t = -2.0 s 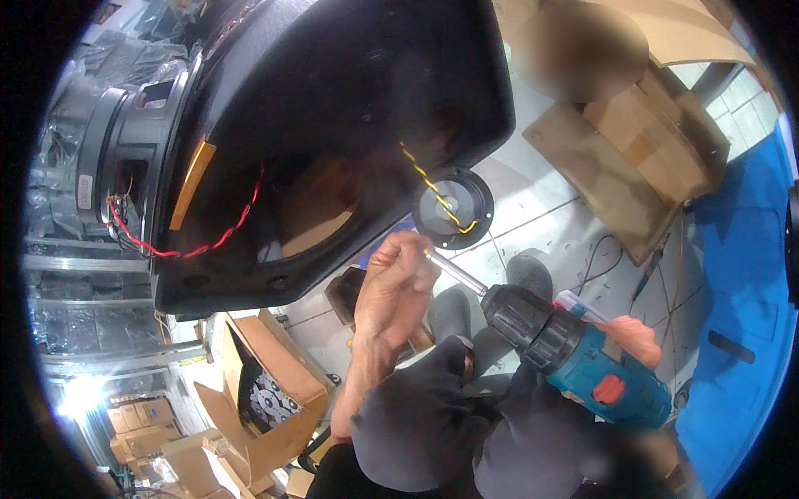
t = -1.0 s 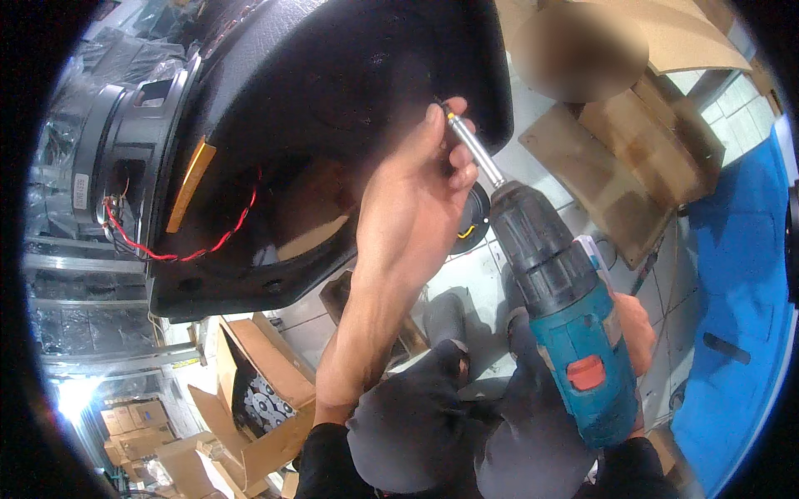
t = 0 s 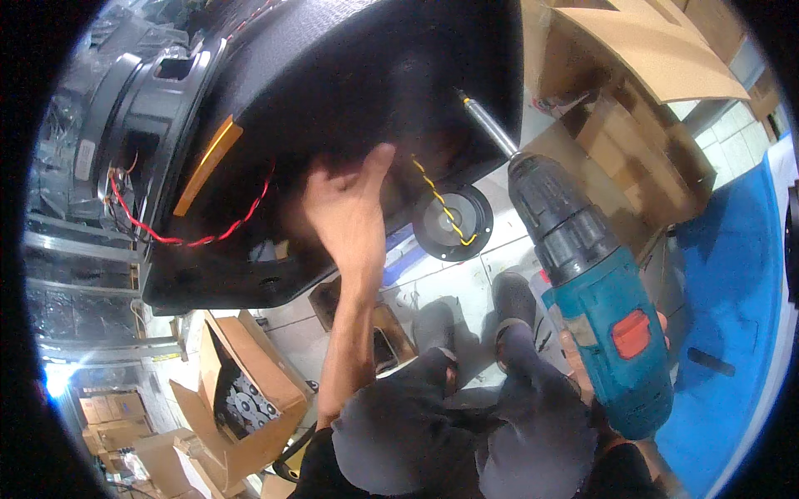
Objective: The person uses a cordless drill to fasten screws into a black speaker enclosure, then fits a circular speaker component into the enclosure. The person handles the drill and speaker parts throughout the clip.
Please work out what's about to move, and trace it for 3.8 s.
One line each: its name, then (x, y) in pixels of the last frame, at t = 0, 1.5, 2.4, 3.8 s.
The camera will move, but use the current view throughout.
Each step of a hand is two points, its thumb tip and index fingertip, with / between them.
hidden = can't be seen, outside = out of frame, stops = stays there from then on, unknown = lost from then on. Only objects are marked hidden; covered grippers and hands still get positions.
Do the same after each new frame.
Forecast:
teal cordless drill: (594, 293) (584, 283) (610, 303) (586, 230)
left hand: (370, 139)/(364, 181) (394, 123)/(364, 188) (373, 260)/(379, 266) (384, 347)/(391, 340)
right hand: (581, 317)/(606, 307) (569, 297)/(595, 250) (588, 318)/(592, 327) (575, 260)/(579, 256)

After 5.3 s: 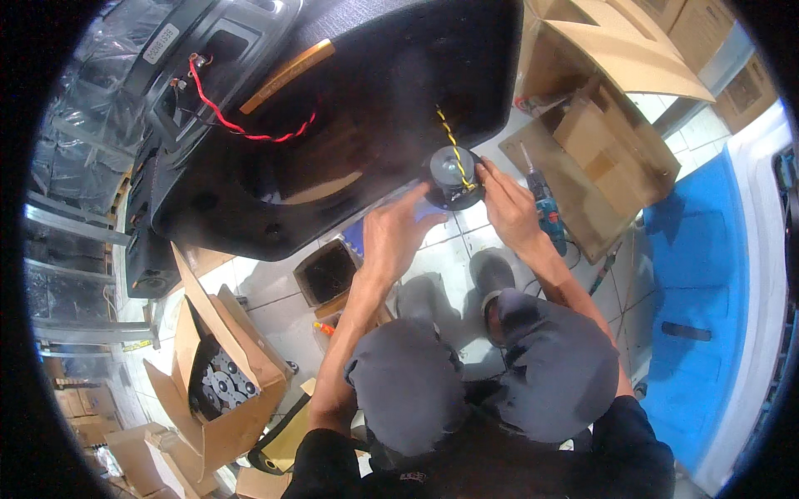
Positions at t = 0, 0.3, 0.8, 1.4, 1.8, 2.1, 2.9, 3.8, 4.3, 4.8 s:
small round black tweeter with yellow wire: (454, 177) (463, 177) (475, 177) (467, 140) (460, 130) (465, 127) (465, 126) (454, 120) stops
left hand: (434, 215)/(427, 185) (440, 201)/(432, 180) (449, 204)/(441, 191) (458, 171)/(442, 164) (460, 161)/(446, 167) (465, 161)/(454, 175) (453, 156)/(447, 166) (454, 143)/(410, 140) (458, 123)/(420, 132) (445, 157)/(402, 138)
right hand: (489, 186)/(483, 166) (491, 187)/(491, 176) (501, 186)/(506, 175) (501, 134)/(488, 133) (492, 124)/(488, 123) (498, 119)/(500, 116) (499, 117)/(509, 110) (497, 113)/(506, 110) (499, 114)/(504, 109) (502, 131)/(497, 121)

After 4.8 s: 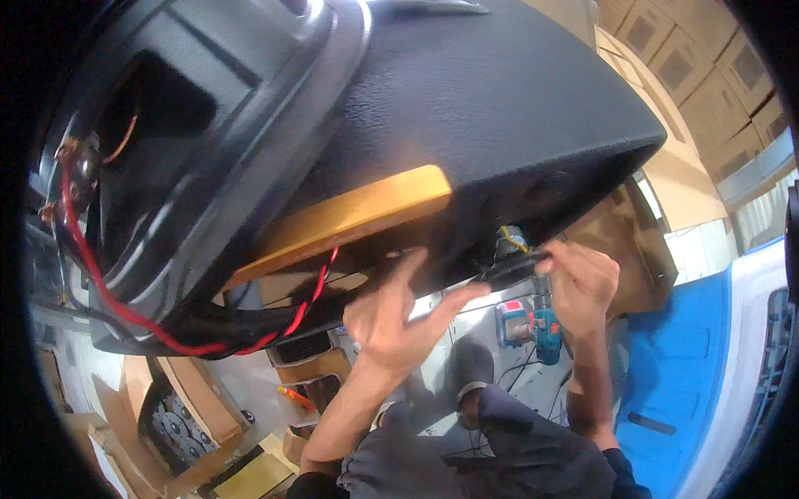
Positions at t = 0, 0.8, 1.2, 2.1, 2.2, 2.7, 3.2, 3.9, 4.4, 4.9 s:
small round black tweeter with yellow wire: (509, 258) (507, 259) (508, 253) (508, 245) (509, 244) (507, 240) (512, 233) (503, 244) (486, 242) (483, 234)
left hand: (475, 286)/(431, 257) (486, 293)/(466, 306) (492, 285)/(483, 288) (490, 275)/(440, 258) (493, 270)/(440, 264) (503, 254)/(441, 273) (495, 250)/(434, 277) (452, 265)/(404, 289) (449, 254)/(402, 288) (447, 245)/(402, 280)
right hand: (542, 258)/(542, 248) (535, 265)/(548, 230) (540, 255)/(537, 240) (538, 249)/(543, 237) (537, 248)/(541, 237) (534, 242)/(537, 238) (532, 239)/(532, 237) (515, 250)/(499, 250) (490, 253)/(472, 253) (492, 240)/(495, 239)

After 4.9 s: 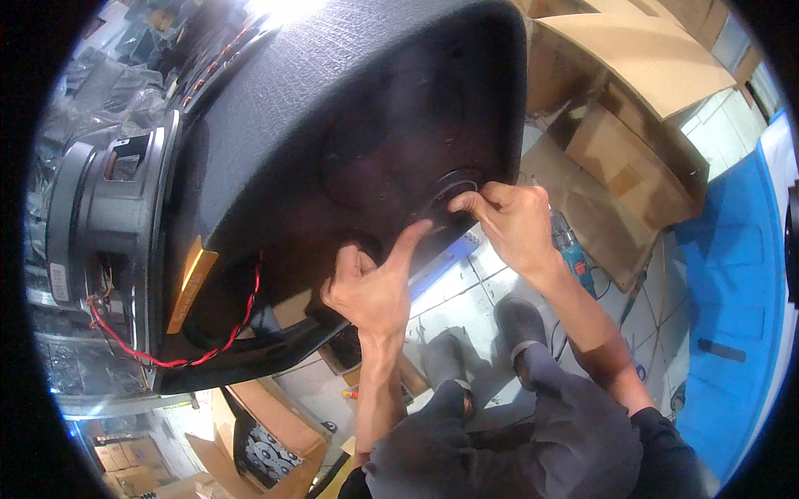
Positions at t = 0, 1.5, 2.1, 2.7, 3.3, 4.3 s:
small round black tweeter with yellow wire: (448, 202) (435, 197) (429, 189) (433, 188) (438, 190) (426, 191)
left hand: (413, 226)/(378, 273) (413, 225)/(366, 272) (414, 221)/(359, 259) (423, 223)/(358, 243) (423, 222)/(372, 247) (412, 224)/(362, 249)
right hand: (464, 203)/(469, 201) (499, 231)/(513, 220) (466, 174)/(480, 173) (450, 290)/(446, 289) (401, 254)/(378, 267) (406, 285)/(397, 293)

